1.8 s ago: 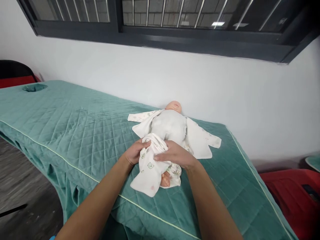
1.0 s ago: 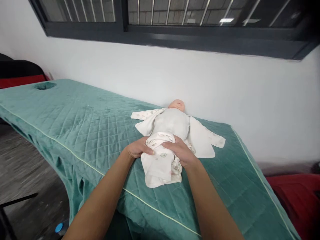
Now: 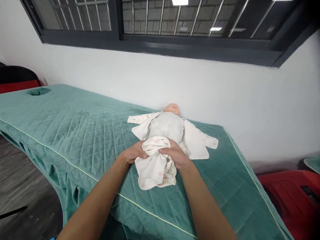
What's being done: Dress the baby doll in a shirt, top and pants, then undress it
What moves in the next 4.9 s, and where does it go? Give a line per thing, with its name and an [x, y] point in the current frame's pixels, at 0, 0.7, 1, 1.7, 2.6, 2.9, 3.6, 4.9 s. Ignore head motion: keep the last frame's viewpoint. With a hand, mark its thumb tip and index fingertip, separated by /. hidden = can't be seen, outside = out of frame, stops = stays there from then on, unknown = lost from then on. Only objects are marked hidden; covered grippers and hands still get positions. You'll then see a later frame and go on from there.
white patterned baby pants: [155, 163] [156, 160] [152, 161] [154, 161] [149, 184] [147, 187] [148, 180] [156, 165]
left hand: [150, 158]/[158, 149] [150, 151]/[157, 145] [149, 144]/[156, 143] [149, 155]/[152, 152] [148, 189]/[148, 181] [140, 182]/[139, 175] [140, 171]/[140, 164] [139, 154]/[142, 147]
right hand: [158, 150]/[155, 140] [155, 144]/[154, 139] [151, 159]/[146, 149] [153, 152]/[148, 143] [151, 172]/[153, 168] [148, 174]/[155, 175] [150, 169]/[144, 161] [162, 151]/[160, 150]

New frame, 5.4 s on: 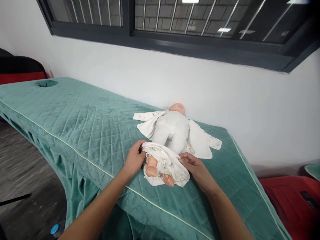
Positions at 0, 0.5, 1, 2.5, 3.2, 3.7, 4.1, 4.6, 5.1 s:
white patterned baby pants: [166, 163] [164, 159] [167, 158] [168, 158] [168, 157] [164, 155] [163, 153] [164, 157] [163, 157]
left hand: [145, 152]/[149, 146] [145, 151]/[147, 146] [171, 147]/[166, 146] [176, 143]/[171, 142] [172, 140]/[171, 142] [162, 131]/[159, 132] [161, 129]/[158, 130] [154, 139]/[157, 137] unknown
right hand: [178, 159]/[177, 160] [180, 144]/[180, 144] [179, 145]/[180, 145] [177, 155]/[174, 149] [181, 147]/[184, 153] [183, 148]/[184, 151] [184, 139]/[183, 141] [182, 147]/[182, 145] [181, 149]/[180, 148]

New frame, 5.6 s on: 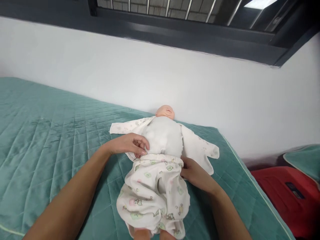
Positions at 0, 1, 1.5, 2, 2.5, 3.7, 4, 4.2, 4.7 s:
white patterned baby pants: [154, 192] [154, 180] [156, 176] [156, 178] [157, 181] [157, 183] [157, 182] [157, 180] [158, 180]
left hand: [145, 154]/[147, 151] [145, 139]/[138, 141] [143, 142]/[143, 140] [142, 148]/[144, 136] [143, 143]/[145, 140] [145, 147]/[146, 145] [148, 145]/[149, 141] [147, 143]/[150, 139] [143, 145]/[152, 138]
right hand: [176, 169]/[171, 166] [177, 162]/[174, 152] [178, 154]/[181, 146] [176, 155]/[182, 145] [180, 154]/[181, 146] [178, 154]/[174, 147] [176, 153]/[172, 138] [175, 151]/[173, 137] [177, 149]/[174, 139]

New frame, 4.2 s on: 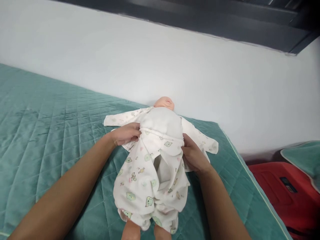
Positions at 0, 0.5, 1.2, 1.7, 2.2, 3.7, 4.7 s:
left hand: [144, 138]/[148, 134] [140, 140]/[149, 132] [144, 139]/[149, 136] [145, 139]/[149, 139] [142, 138]/[144, 138] [150, 130]/[150, 130] [152, 123]/[147, 126]
right hand: [174, 146]/[172, 132] [176, 144]/[173, 133] [177, 145]/[174, 137] [174, 146]/[173, 139] [178, 143]/[173, 138] [177, 140]/[180, 136] [166, 140]/[170, 136]

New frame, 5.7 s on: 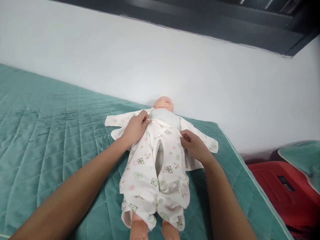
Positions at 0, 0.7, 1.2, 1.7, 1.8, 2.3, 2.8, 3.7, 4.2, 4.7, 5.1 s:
left hand: [150, 119]/[147, 122] [151, 120]/[147, 125] [147, 122]/[145, 124] [142, 134]/[144, 130] [142, 135]/[145, 130] [144, 134]/[142, 135] [143, 134]/[143, 135] [140, 128]/[136, 131] [143, 132]/[147, 128] [144, 135]/[142, 132] [141, 134]/[139, 132]
right hand: [180, 137]/[180, 139] [180, 132]/[179, 137] [180, 136]/[177, 137] [181, 146]/[179, 139] [181, 145]/[178, 138] [180, 144]/[176, 139] [180, 140]/[179, 141] stops

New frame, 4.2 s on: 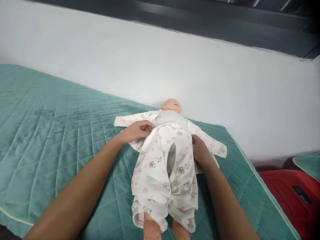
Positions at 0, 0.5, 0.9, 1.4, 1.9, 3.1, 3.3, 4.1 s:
left hand: [152, 134]/[155, 131] [153, 137]/[151, 134] [150, 136]/[147, 134] [151, 131]/[147, 128] [154, 131]/[154, 131] [159, 133]/[162, 130] [158, 134]/[162, 132] unknown

